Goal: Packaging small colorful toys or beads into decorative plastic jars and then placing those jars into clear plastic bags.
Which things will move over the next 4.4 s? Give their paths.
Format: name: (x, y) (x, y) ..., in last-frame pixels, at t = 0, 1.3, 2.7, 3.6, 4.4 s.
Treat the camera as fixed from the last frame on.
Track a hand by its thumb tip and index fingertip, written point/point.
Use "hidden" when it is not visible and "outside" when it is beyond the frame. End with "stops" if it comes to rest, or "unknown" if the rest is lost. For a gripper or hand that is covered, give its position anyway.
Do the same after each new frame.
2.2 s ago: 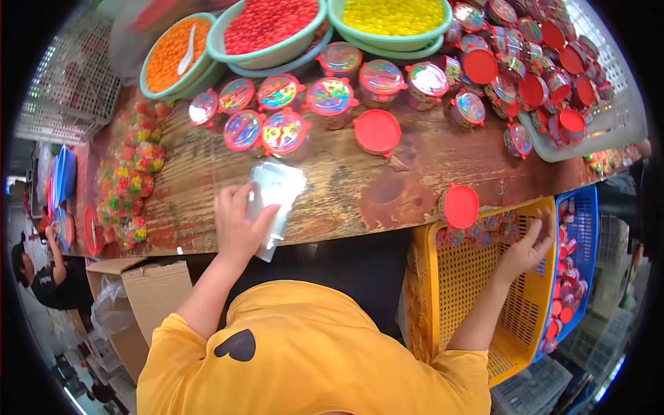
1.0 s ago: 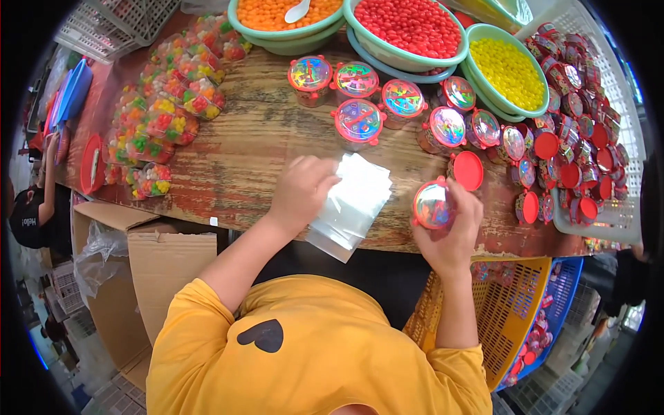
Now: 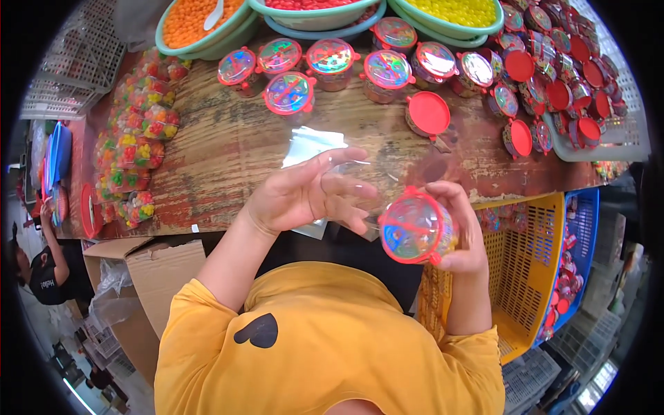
red-lidded candy jar: (417, 228) (425, 208) (499, 228) hidden hidden
red-lidded candy jar: (387, 75) (387, 75) (387, 75) (374, 114) (404, 197)
clear plastic bag: (361, 192) (394, 183) (499, 228) hidden hidden
left hand: (320, 159)/(363, 150) (399, 236)/(392, 166) (306, 171)/(299, 142) (294, 158)/(288, 154) (306, 158)/(306, 148)
right hand: (445, 253)/(429, 180) (426, 254)/(447, 178) (507, 229)/(504, 224) (363, 138)/(364, 99) (429, 203)/(403, 157)

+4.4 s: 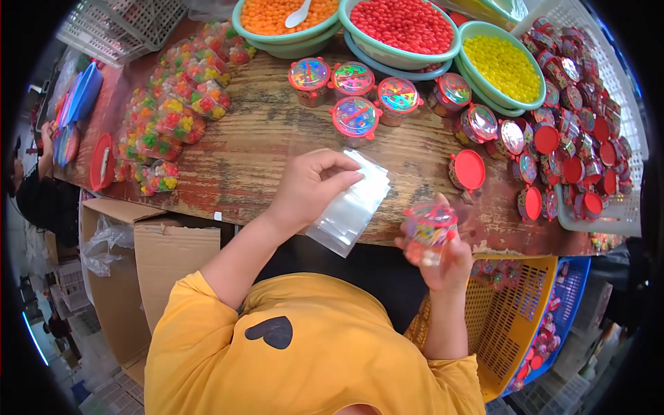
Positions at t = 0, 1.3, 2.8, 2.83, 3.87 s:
red-lidded candy jar: (430, 232) (439, 228) (461, 295) (463, 296) hidden
red-lidded candy jar: (477, 124) (477, 124) (477, 124) (477, 124) (422, 214)
clear plastic bag: (351, 199) (419, 213) (461, 295) (464, 296) hidden
left hand: (356, 178)/(357, 169) (411, 231)/(418, 161) (336, 187)/(332, 172) (333, 185)/(326, 168) (333, 177)/(332, 174)
right hand: (454, 242)/(435, 197) (437, 270)/(463, 214) (473, 279)/(470, 277) (473, 282)/(469, 282) (407, 235)/(427, 195)

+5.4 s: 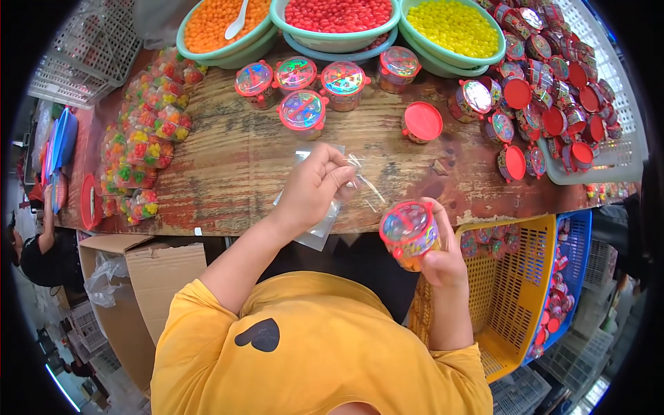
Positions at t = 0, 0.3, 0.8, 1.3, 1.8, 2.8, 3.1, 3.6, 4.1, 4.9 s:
red-lidded candy jar: (411, 233) (414, 216) (413, 213) (424, 220) (416, 221) (424, 238) (501, 262) (497, 254) hidden hidden
red-lidded candy jar: (471, 101) (471, 101) (471, 101) (471, 101) (471, 101) (471, 101) (471, 101) (471, 101) (474, 98) (408, 191)
clear plastic bag: (358, 192) (357, 196) (365, 210) (381, 203) (393, 212) (431, 239) (503, 262) (498, 254) hidden hidden
left hand: (352, 171)/(352, 176) (351, 182)/(350, 178) (360, 181)/(366, 166) (353, 205)/(377, 157) (381, 207)/(399, 176) (416, 260)/(439, 208) (421, 255)/(452, 211) (302, 181)/(292, 160) (310, 181)/(290, 164) (302, 174)/(299, 174)
right hand: (436, 235)/(419, 200) (441, 221)/(419, 194) (448, 224)/(424, 192) (432, 258)/(439, 201) (410, 262)/(440, 202) (455, 263)/(441, 213) (509, 269)/(508, 252) (496, 260)/(497, 261) (461, 108)/(484, 87) (387, 214)/(409, 171)

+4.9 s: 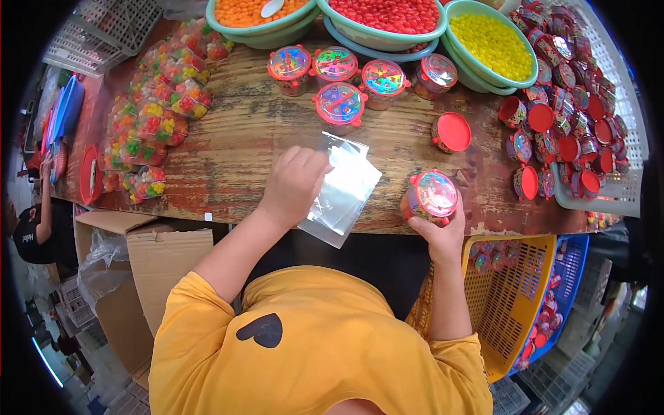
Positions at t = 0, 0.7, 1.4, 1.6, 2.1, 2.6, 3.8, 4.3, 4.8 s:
red-lidded candy jar: (431, 197) (423, 211) (425, 229) (427, 222) (440, 215) (439, 230) (506, 277) (445, 265) hidden
clear plastic bag: (341, 190) (342, 188) (391, 215) (400, 212) (419, 206) (434, 229) (501, 276) (444, 265) hidden
left hand: (328, 169)/(325, 168) (349, 177)/(346, 172) (384, 191)/(391, 192) (393, 200)/(393, 197) (408, 212)/(413, 186) (426, 264)/(439, 202) (444, 277)/(492, 223) (333, 193)/(331, 162) (330, 182)/(308, 157)
right hand: (409, 218)/(432, 178) (425, 243)/(437, 189) (429, 263)/(447, 200) (419, 259)/(448, 198) (420, 254)/(457, 199) (472, 264)/(442, 207) (512, 284)/(510, 263) (451, 261)/(450, 257) (451, 197)/(457, 182)

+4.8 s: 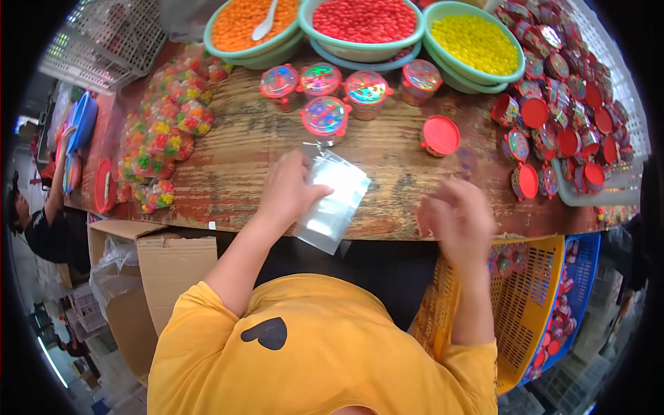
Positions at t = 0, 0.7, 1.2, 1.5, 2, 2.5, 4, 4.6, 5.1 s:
red-lidded candy jar: (326, 118) (422, 196) (419, 200) (414, 226) (429, 238) (412, 234) (479, 294) (509, 269) hidden
clear plastic bag: (332, 200) (332, 200) (319, 189) (354, 209) (380, 206) (384, 219) (479, 294) (509, 269) hidden
left hand: (326, 191)/(304, 168) (312, 176)/(300, 150) (288, 151)/(287, 154) (352, 201)/(344, 191) (352, 183)/(380, 178) (370, 198)/(373, 197) (395, 237)/(420, 193) (306, 180)/(293, 160) (322, 174)/(311, 158)
right hand: (441, 201)/(446, 185) (415, 223)/(432, 175) (397, 223)/(433, 182) (424, 253)/(419, 195) (448, 265)/(439, 203) (410, 269)/(435, 207) (484, 291)/(481, 284) (499, 280)/(510, 273) (414, 88)/(437, 61)

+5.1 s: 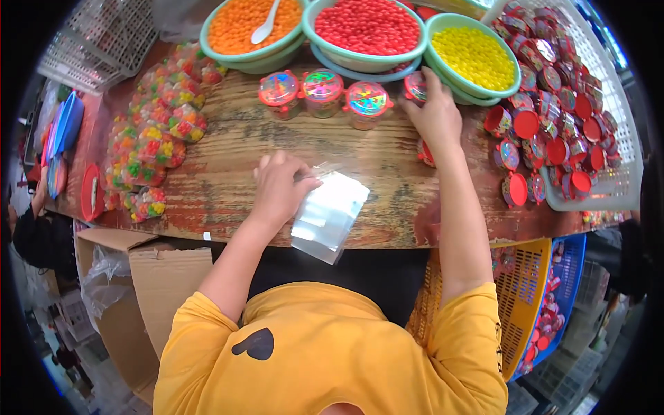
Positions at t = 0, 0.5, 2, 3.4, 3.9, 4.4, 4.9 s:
red-lidded candy jar: (418, 88) (411, 212) (407, 233) (424, 225) (431, 259) (456, 301) (431, 270)
clear plastic bag: (330, 212) (323, 213) (372, 222) (423, 225) (430, 259) (455, 301) (431, 270)
left hand: (314, 185)/(302, 169) (303, 184)/(300, 172) (342, 211)/(363, 178) (422, 274)/(414, 173) (414, 272)/(446, 226) (376, 234)/(394, 200) (308, 215)/(312, 196)
right hand: (404, 98)/(427, 71) (402, 231)/(442, 181) (409, 267)/(422, 209) (408, 264)/(443, 211) (465, 278)/(444, 222) (463, 295)/(455, 292) (428, 264)/(427, 261)

